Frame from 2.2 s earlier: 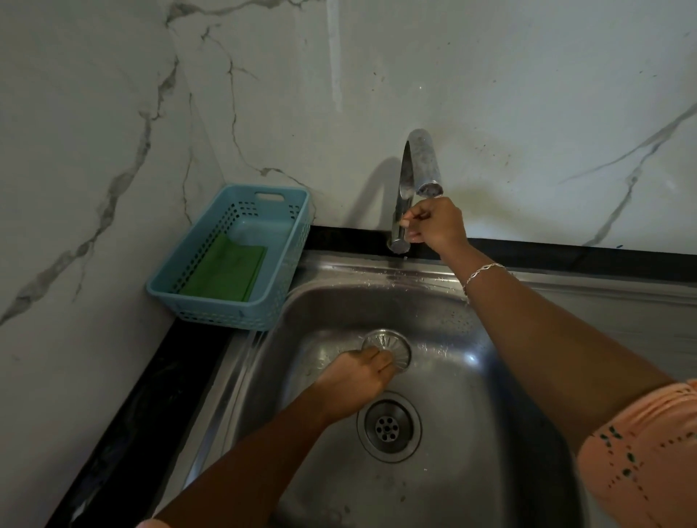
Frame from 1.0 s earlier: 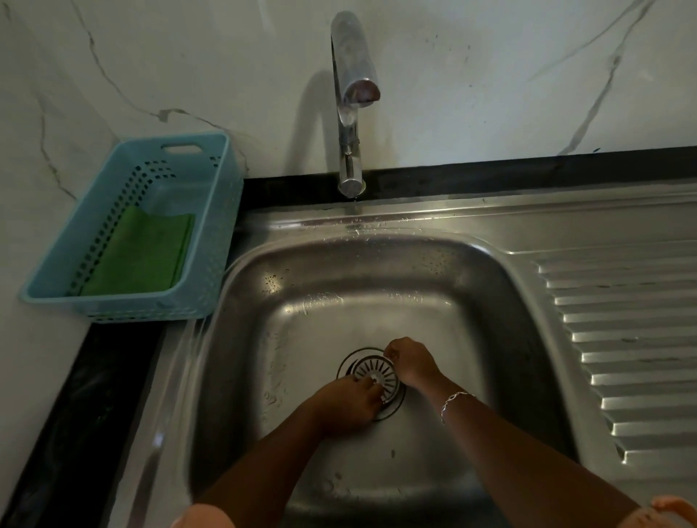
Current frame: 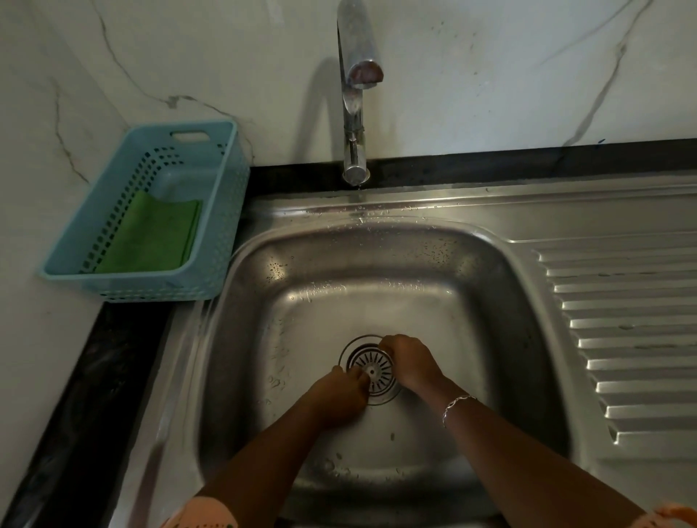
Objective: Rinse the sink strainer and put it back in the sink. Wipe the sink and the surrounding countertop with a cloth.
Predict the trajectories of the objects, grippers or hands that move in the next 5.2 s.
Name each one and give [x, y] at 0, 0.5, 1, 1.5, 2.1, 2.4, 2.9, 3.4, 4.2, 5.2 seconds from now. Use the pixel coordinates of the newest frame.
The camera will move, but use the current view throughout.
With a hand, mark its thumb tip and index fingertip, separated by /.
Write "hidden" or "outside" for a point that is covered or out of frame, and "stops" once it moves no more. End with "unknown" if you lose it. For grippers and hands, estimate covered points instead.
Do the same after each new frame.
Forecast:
green cleaning cloth: [153, 234] [153, 234] [153, 234] [153, 234] [153, 234] [132, 228] [144, 213] [133, 218] [260, 259] [673, 305]
left hand: [362, 386]/[360, 372] [377, 355]/[351, 300] [368, 372]/[324, 274] [213, 343]/[175, 235] [136, 291]/[127, 286] [155, 299]/[92, 254] [166, 314]/[88, 258] [185, 332]/[80, 257] [152, 308]/[96, 270] [512, 291]/[453, 249]
right hand: [395, 354]/[379, 344] [377, 338]/[379, 285] [359, 326]/[362, 263] [245, 292]/[232, 222] [145, 230]/[141, 223] [126, 238]/[134, 237] [121, 237]/[133, 239] [129, 189]/[122, 186] [281, 234]/[267, 233] outside

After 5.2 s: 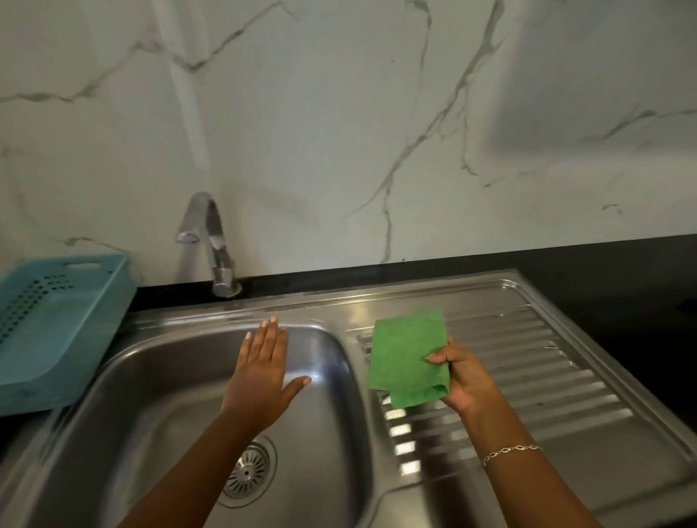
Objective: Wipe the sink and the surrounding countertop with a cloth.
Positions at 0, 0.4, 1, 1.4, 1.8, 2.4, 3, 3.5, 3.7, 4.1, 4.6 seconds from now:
green cleaning cloth: [409, 358] [547, 312] [519, 321] [523, 309] [521, 307] [463, 319] [383, 328] [362, 332] [367, 333] [411, 324] [509, 314]
left hand: [314, 361]/[287, 337] [364, 353]/[333, 334] [369, 351]/[338, 337] [368, 351]/[339, 339] [377, 352]/[338, 326] [398, 350]/[355, 332] [325, 341]/[335, 340] [328, 341]/[335, 339] [346, 327]/[354, 331] [368, 335]/[354, 340] [377, 335]/[360, 343]
right hand: [434, 366]/[421, 329] [541, 304]/[533, 291] [498, 315]/[500, 299] [505, 302]/[504, 290] [496, 299]/[499, 283] [433, 309]/[441, 290] [355, 320]/[360, 299] [335, 331]/[337, 304] [342, 332]/[342, 305] [397, 320]/[387, 301] [494, 304]/[487, 290]

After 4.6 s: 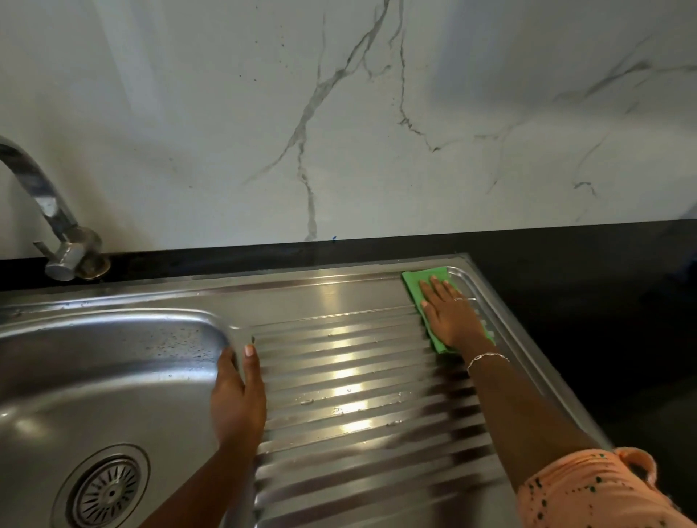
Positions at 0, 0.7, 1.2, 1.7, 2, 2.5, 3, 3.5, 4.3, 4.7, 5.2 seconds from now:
green cleaning cloth: [444, 310] [467, 338] [348, 365] [265, 388] [277, 386] [347, 381] [463, 365] [507, 372] [410, 404] [318, 424] [273, 465]
left hand: [248, 346]/[245, 348] [237, 352]/[250, 353] [191, 358]/[235, 349] [199, 381]/[243, 373] [230, 426]/[226, 378] [338, 457]/[309, 375] [331, 427]/[291, 408] [340, 441]/[299, 387] [255, 423]/[249, 387] [199, 452]/[213, 412] [220, 480]/[239, 452]
right hand: [426, 299]/[425, 279] [442, 327]/[448, 302] [311, 358]/[327, 320] [223, 399]/[246, 371] [243, 416]/[260, 388] [316, 383]/[324, 353] [450, 360]/[443, 324] [486, 368]/[480, 331] [377, 402]/[382, 361] [275, 425]/[297, 382] [233, 490]/[254, 438]

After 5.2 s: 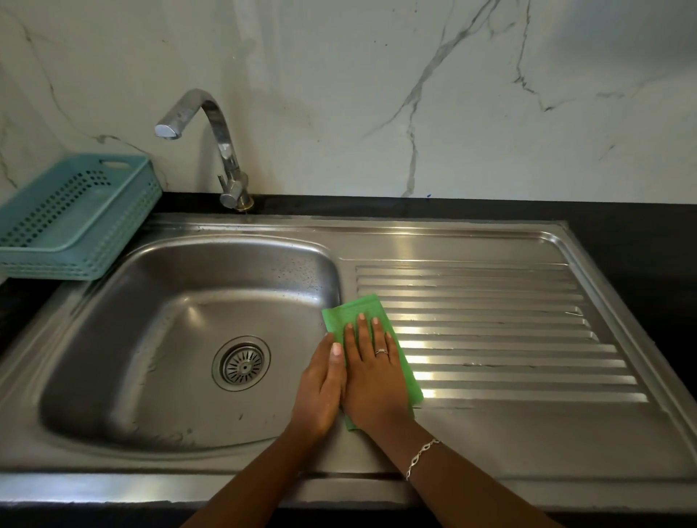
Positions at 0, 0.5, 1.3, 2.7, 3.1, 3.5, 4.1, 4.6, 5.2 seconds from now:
green cleaning cloth: [370, 358] [432, 370] [622, 376] [599, 411] [470, 405] [402, 404] [364, 439] [497, 458] [660, 465]
left hand: [343, 345]/[354, 333] [401, 372]/[374, 337] [412, 385]/[378, 342] [397, 374]/[383, 341] [360, 354]/[359, 334] [303, 356]/[313, 337] [288, 355]/[295, 332] [323, 352]/[326, 334] [370, 347]/[368, 330]
right hand: [343, 365]/[355, 339] [410, 362]/[417, 338] [604, 368]/[591, 334] [564, 399]/[561, 355] [431, 394]/[442, 361] [363, 409]/[369, 365] [350, 460]/[322, 441] [484, 463]/[458, 457] [669, 463]/[620, 445]

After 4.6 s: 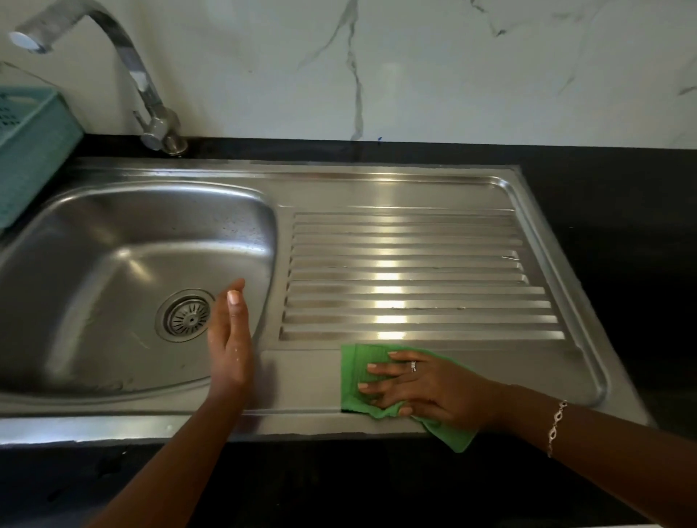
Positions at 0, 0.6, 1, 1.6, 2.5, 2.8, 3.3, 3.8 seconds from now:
green cleaning cloth: [408, 392] [556, 393] [571, 407] [409, 428] [152, 431] [88, 433] outside outside
left hand: [235, 295]/[246, 279] [278, 288]/[290, 274] [292, 294]/[301, 278] [215, 311]/[229, 295] outside/[56, 312] outside outside outside
right hand: [393, 397]/[375, 393] [564, 391]/[526, 377] [589, 396]/[558, 397] [388, 411]/[370, 404] [91, 440]/[107, 408] [37, 444]/[29, 405] outside outside

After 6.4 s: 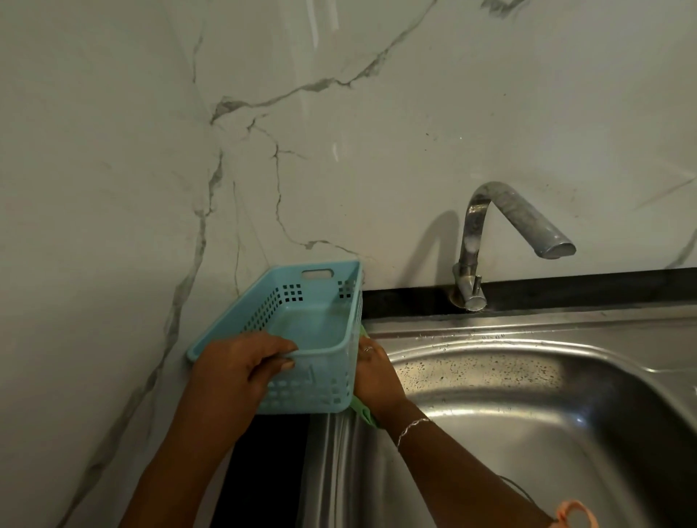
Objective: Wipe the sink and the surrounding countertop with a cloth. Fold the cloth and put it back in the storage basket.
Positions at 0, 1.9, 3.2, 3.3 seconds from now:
green cleaning cloth: [364, 405] [639, 381] [596, 509] outside
light blue plastic basket: [292, 337] [310, 354] stops
left hand: [291, 364]/[302, 344] [290, 462]/[255, 411] [512, 498]/[520, 488] [512, 502]/[525, 505]
right hand: [336, 359]/[331, 335] [626, 376]/[631, 342] [644, 527]/[586, 481] [634, 525]/[587, 481]

